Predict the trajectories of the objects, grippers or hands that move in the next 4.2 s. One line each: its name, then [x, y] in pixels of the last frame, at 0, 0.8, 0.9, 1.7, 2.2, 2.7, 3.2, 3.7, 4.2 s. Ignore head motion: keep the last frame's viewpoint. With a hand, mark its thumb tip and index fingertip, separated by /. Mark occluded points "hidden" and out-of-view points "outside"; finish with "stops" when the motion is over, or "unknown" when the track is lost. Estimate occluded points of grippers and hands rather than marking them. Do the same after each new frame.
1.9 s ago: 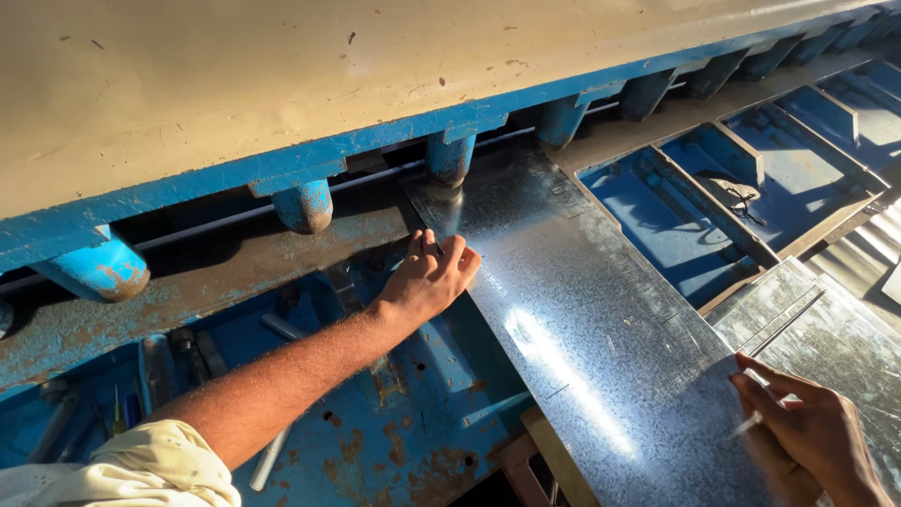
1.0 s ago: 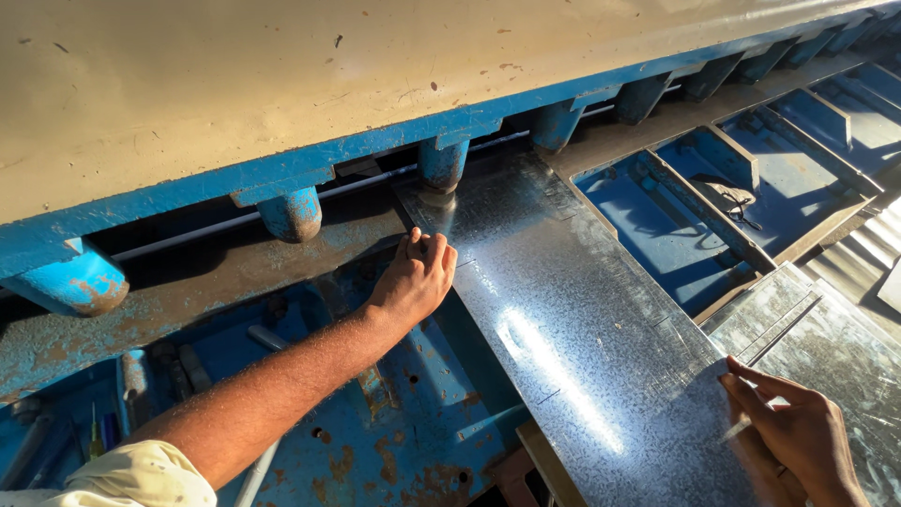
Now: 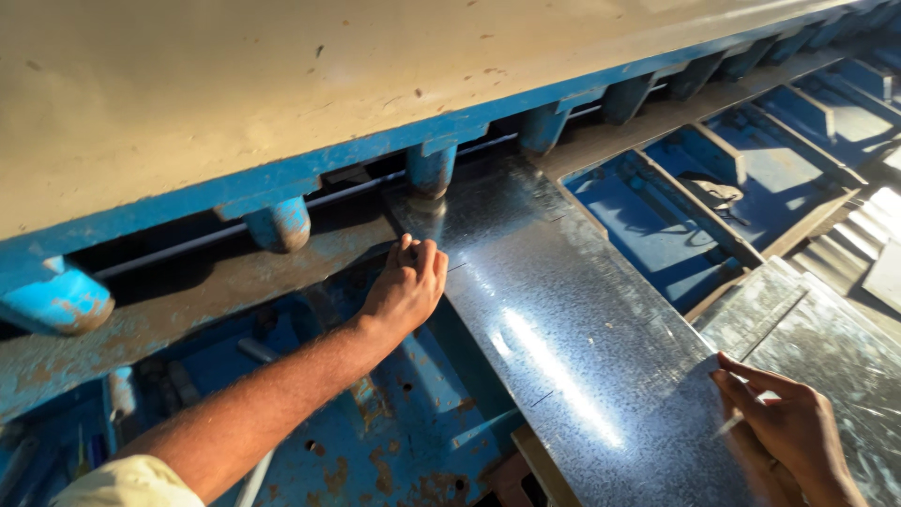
shiny galvanized metal sheet: [577, 331] [575, 339] [570, 337] [558, 334] [560, 332] [560, 329] [562, 329] [564, 309] [566, 304]
right hand: [726, 386]/[725, 367] [720, 373]/[733, 385] [772, 344]/[793, 360] [648, 310]/[636, 279] [654, 298]/[640, 280] [656, 303]/[644, 283] [656, 302]/[645, 283] [661, 304]/[652, 285] [661, 299]/[652, 279]

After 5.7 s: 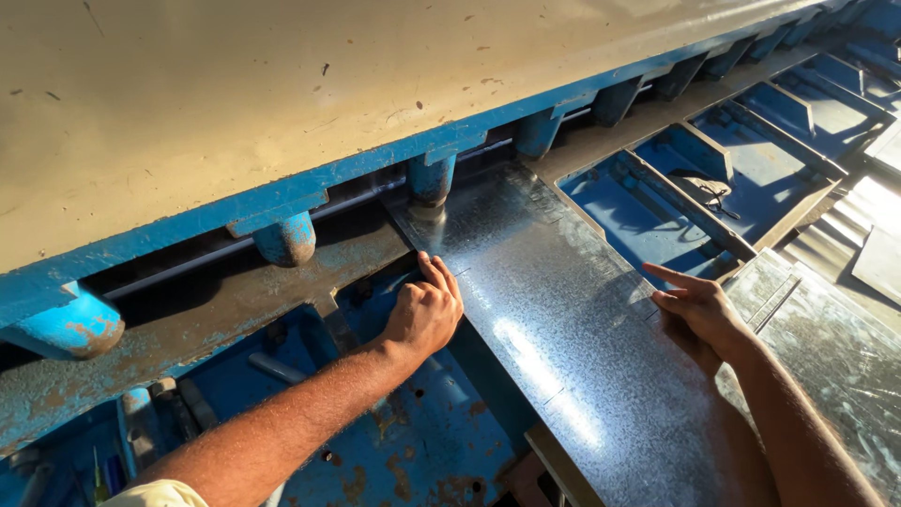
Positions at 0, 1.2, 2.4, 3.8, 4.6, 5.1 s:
shiny galvanized metal sheet: [570, 324] [559, 299] [545, 294] stops
left hand: [435, 287]/[433, 256] [441, 277]/[442, 276] [418, 278]/[436, 255] stops
right hand: [655, 298]/[649, 267] [622, 265]/[631, 233] [639, 296]/[632, 261] [643, 287]/[632, 256] stops

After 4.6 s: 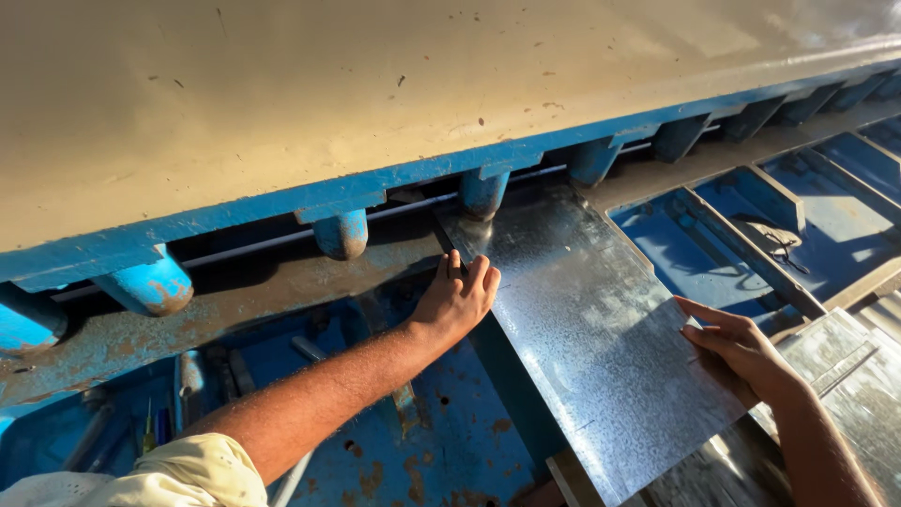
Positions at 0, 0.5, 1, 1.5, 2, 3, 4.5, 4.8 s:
shiny galvanized metal sheet: [591, 324] [590, 327] [591, 322] [592, 329] [596, 323] [598, 323] [551, 269] [546, 264]
left hand: [467, 285]/[478, 269] [464, 288]/[481, 268] [460, 284]/[479, 271] [479, 282]/[480, 279] [476, 284]/[477, 280] [487, 297]/[481, 281] [493, 310]/[487, 264] [490, 309]/[492, 263]
right hand: [686, 328]/[679, 300] [690, 329]/[684, 301] [691, 329]/[684, 297] [695, 329]/[688, 297] [694, 321]/[688, 293] [693, 329]/[693, 289] [630, 316]/[629, 260] [617, 309]/[620, 255]

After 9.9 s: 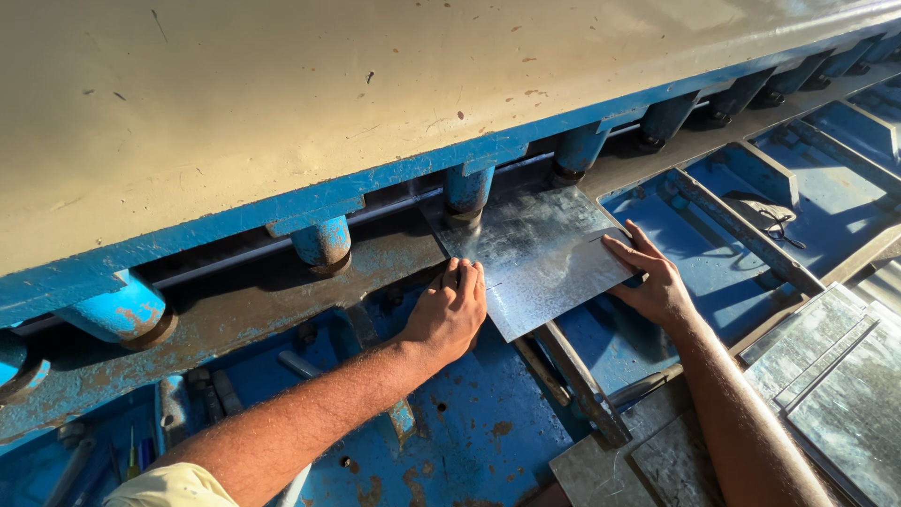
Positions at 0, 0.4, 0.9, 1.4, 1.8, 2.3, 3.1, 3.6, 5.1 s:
shiny galvanized metal sheet: [531, 255] [530, 257] [536, 251] [673, 323] outside hidden hidden hidden hidden
left hand: [469, 304]/[473, 264] [468, 300]/[474, 262] [475, 283]/[486, 260] [555, 315]/[583, 281] [682, 424]/[723, 403] outside [635, 412]/[670, 385] [526, 332]/[546, 299] [470, 302]/[473, 277]
right hand: [601, 290]/[604, 239] [602, 288]/[605, 239] [594, 285]/[572, 252] [747, 375]/[730, 343] outside unknown

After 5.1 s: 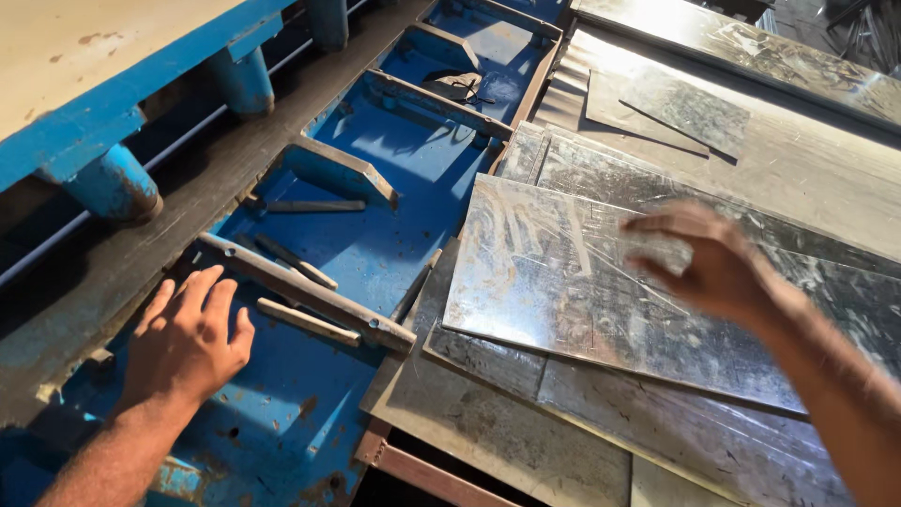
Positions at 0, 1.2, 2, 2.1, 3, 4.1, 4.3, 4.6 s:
long scuffed galvanized metal sheet: [676, 303] [661, 292] [579, 266] [542, 265] [462, 273] [415, 266] [413, 270] [385, 288]
left hand: [240, 309]/[228, 281] [244, 315]/[238, 292] [251, 308]/[243, 284] [237, 303]/[225, 269] [377, 350]/[385, 328] [379, 347]/[376, 342] [340, 335]/[332, 329] [312, 330]/[308, 326]
right hand: [626, 264]/[621, 228] [470, 345]/[434, 293] [377, 306]/[413, 290] [313, 266]/[348, 256] [547, 210]/[545, 185] [420, 166]/[427, 172] [404, 160]/[409, 162] [425, 182]/[426, 145]

